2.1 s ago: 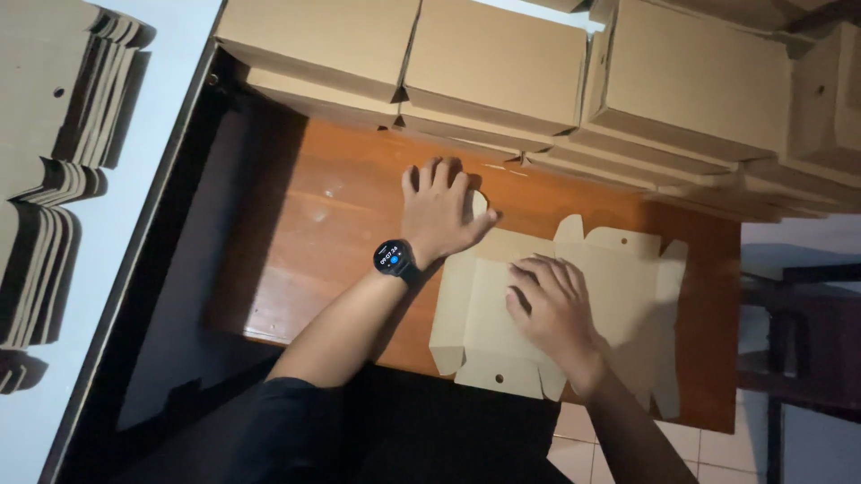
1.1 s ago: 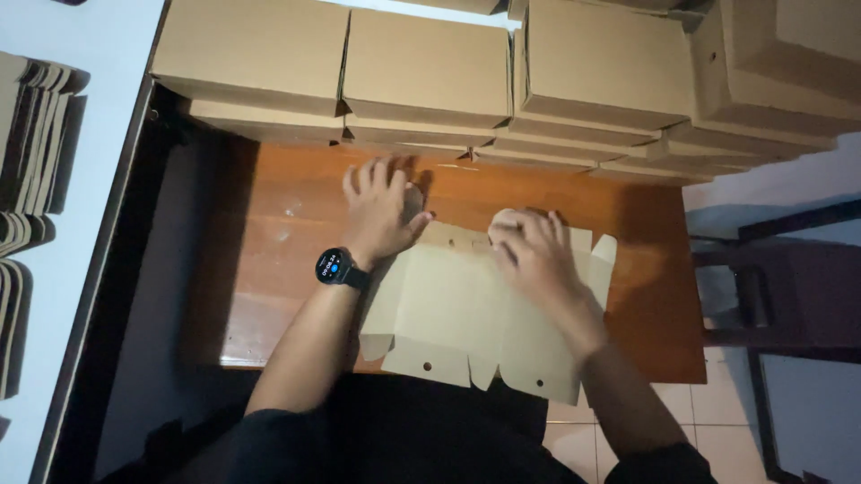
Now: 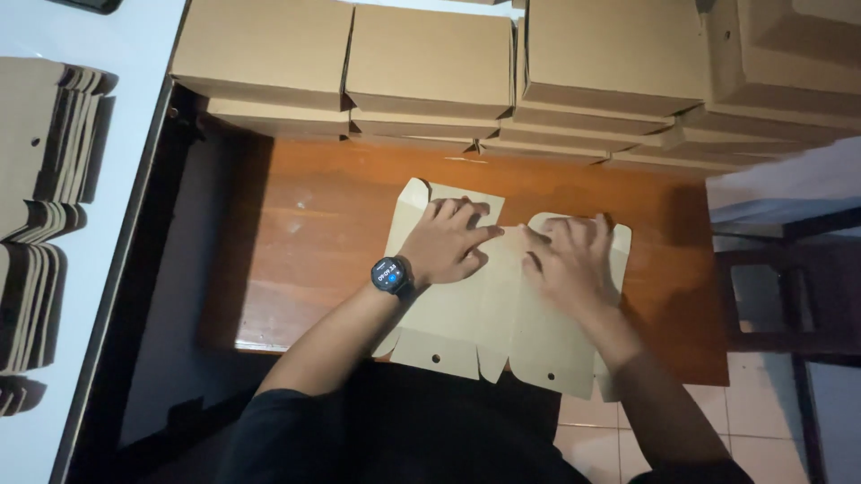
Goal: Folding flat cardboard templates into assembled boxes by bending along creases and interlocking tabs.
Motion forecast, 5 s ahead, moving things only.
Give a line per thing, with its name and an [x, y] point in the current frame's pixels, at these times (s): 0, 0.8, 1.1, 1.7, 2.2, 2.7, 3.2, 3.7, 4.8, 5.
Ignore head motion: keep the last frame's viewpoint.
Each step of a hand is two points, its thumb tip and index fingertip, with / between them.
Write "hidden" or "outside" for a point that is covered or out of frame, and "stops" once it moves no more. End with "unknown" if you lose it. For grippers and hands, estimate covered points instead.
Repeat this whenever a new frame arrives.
brown cardboard box template: [500, 289] [491, 288] [487, 285] [486, 285] [459, 292] [457, 291] [458, 286] [488, 284] [545, 281] [540, 281]
left hand: [478, 252]/[498, 231] [476, 243]/[487, 220] [522, 226]/[500, 197] [515, 222]/[502, 190] [482, 220]/[476, 190] [474, 211]/[469, 185] [462, 199]/[463, 175] [380, 281]/[358, 242] [461, 242]/[457, 201] [470, 283]/[434, 235]
right hand: [524, 258]/[522, 235] [545, 262]/[546, 247] [535, 266]/[542, 242] [564, 255]/[572, 237] [578, 237]/[587, 203] [552, 268]/[562, 241] [562, 260]/[572, 232] [610, 235]/[613, 242] [516, 273]/[520, 230] [513, 269]/[521, 227]

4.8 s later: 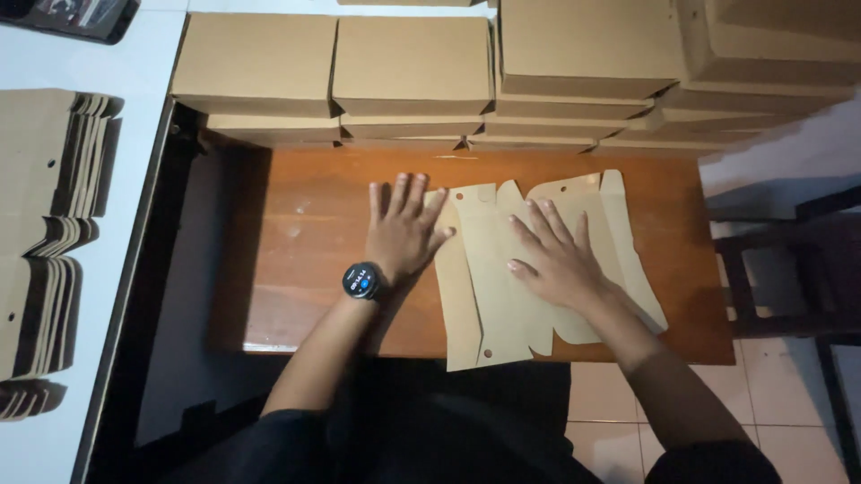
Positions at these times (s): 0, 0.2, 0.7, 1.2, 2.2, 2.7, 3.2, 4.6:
brown cardboard box template: [538, 269] [533, 269] [490, 274] [501, 272] [503, 273] [513, 271] [478, 267] [452, 270]
left hand: [453, 236]/[447, 197] [464, 274]/[427, 230] [381, 300]/[384, 284] [494, 332]/[511, 289] [504, 316]/[488, 254] [484, 302]/[469, 249] [394, 284]/[380, 248] [424, 265]/[429, 215]
right hand: [509, 263]/[511, 221] [506, 259]/[512, 218] [474, 267]/[490, 235] [549, 245]/[545, 224] [497, 273]/[515, 231] [491, 269]/[526, 210] [569, 243]/[599, 238] [480, 307]/[501, 265]

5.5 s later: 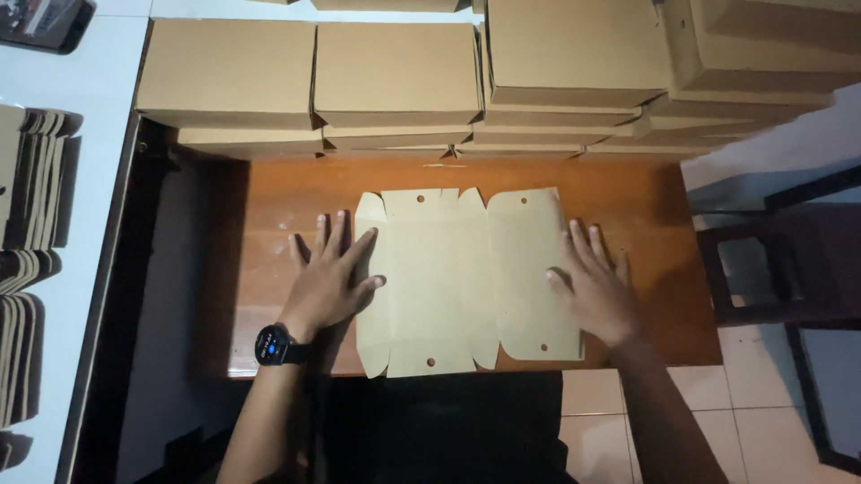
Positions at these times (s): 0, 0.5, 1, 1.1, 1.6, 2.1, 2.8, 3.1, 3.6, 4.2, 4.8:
brown cardboard box template: [471, 280] [479, 281] [482, 237] [470, 215] [466, 219] [475, 210] [459, 206] stops
left hand: [383, 279]/[376, 230] [399, 304]/[381, 259] [448, 360]/[453, 327] [445, 343]/[452, 307] [407, 334]/[396, 317] [407, 277]/[378, 267] [527, 283]/[526, 258] [535, 289]/[535, 260] [520, 272]/[531, 256] [518, 272]/[529, 253] [516, 268]/[522, 250]
right hand: [549, 273]/[559, 232] [560, 247]/[577, 222] [539, 126]/[528, 114] [524, 114]/[527, 88] [556, 303]/[561, 302] [550, 263]/[574, 246] [538, 274]/[551, 248] [534, 270]/[545, 246] [529, 270]/[536, 250] [524, 270]/[535, 250] [527, 273]/[534, 259]

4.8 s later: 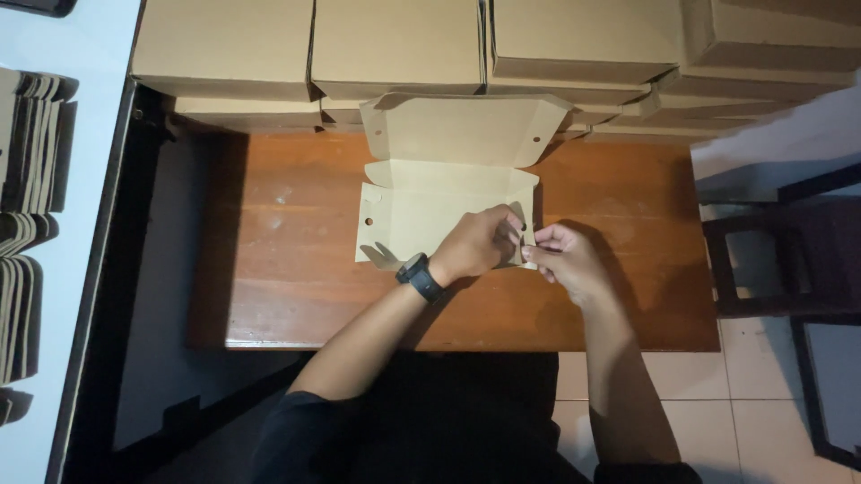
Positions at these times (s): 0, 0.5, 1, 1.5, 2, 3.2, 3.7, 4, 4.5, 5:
brown cardboard box template: [453, 181] [451, 182] [463, 214] [408, 225] [423, 243] [400, 242] [399, 242] [398, 242] [403, 257] [402, 259]
left hand: [513, 248]/[520, 230] [517, 255]/[525, 232] [444, 282]/[463, 246] [467, 303]/[461, 272] [445, 333]/[430, 296] [521, 237]/[527, 233] [515, 250]/[529, 235] [514, 248]/[528, 229] [376, 208]/[359, 183] [361, 213]/[368, 203]
right hand: [525, 254]/[533, 240] [530, 255]/[532, 241] [563, 238]/[556, 217] [537, 231]/[546, 218] [534, 231]/[538, 216] [526, 251]/[536, 240] [524, 247]/[535, 239] [528, 248]/[533, 233] [524, 249]/[532, 223] [505, 274]/[511, 239]

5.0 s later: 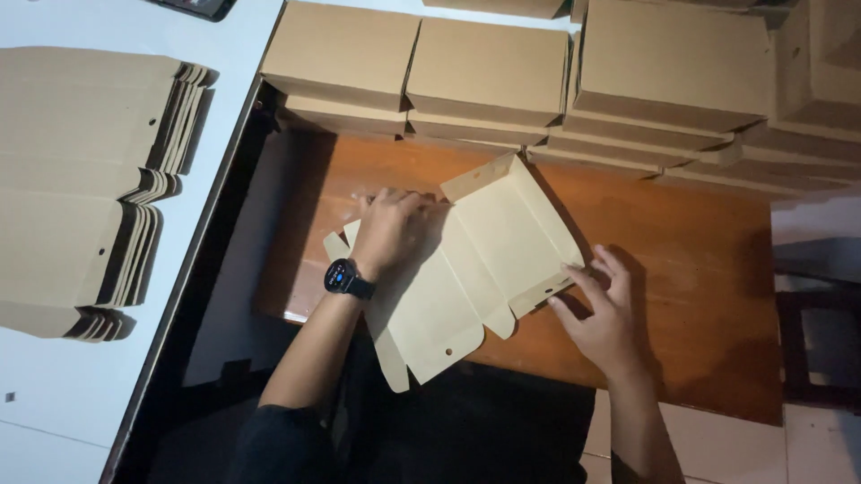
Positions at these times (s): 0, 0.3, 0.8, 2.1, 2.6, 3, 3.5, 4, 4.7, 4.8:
brown cardboard box template: [457, 266] [466, 264] [474, 268] [475, 273] [476, 273] [480, 265] stops
left hand: [427, 218]/[435, 209] [443, 221]/[446, 212] [460, 224]/[462, 215] [549, 297]/[544, 261] [545, 306]/[534, 296] [554, 271]/[542, 278] [558, 265]/[548, 271] [555, 264]/[551, 271] [549, 276]/[553, 269] [550, 277]/[554, 270]
right hand: [555, 298]/[567, 264] [525, 322]/[517, 292] [508, 317]/[523, 297] [568, 281]/[574, 273] [569, 292]/[588, 271] [568, 286]/[587, 264] [565, 274]/[584, 259] [557, 276]/[581, 258] [562, 279]/[573, 268] [561, 280]/[572, 268]

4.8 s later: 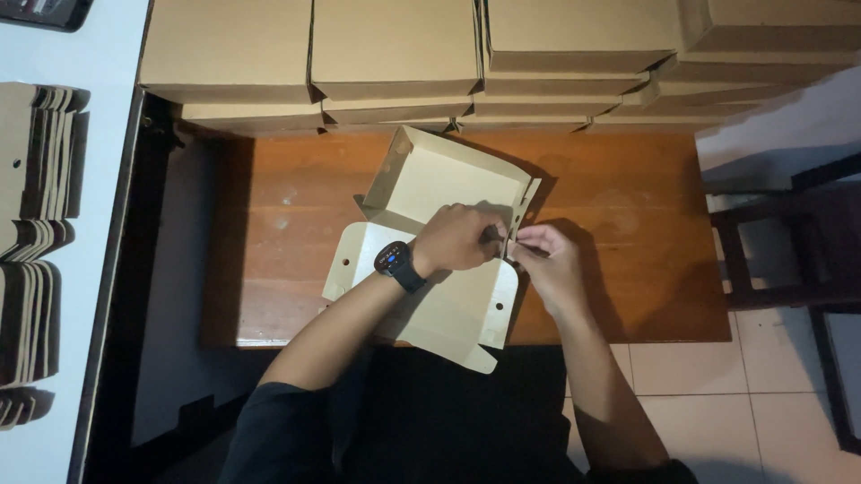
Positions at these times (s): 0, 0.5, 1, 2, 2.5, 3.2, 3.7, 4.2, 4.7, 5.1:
brown cardboard box template: [432, 246] [433, 246] [432, 249] [491, 257] [487, 239] stops
left hand: [498, 249]/[501, 240] [499, 240]/[501, 241] [500, 252]/[500, 247] [391, 230]/[386, 213] [410, 267]/[403, 262] [413, 269]/[407, 266] [419, 262]/[395, 250] [421, 254]/[396, 242] [431, 251]/[407, 239] [430, 253]/[406, 239]
right hand: [510, 248]/[519, 234] [516, 250]/[516, 240] [510, 251]/[520, 244] [550, 216]/[553, 200] [423, 295]/[429, 279] [456, 278]/[460, 277] [443, 263]/[451, 259] [436, 245]/[440, 252] [432, 248]/[435, 256] [430, 248]/[430, 245]

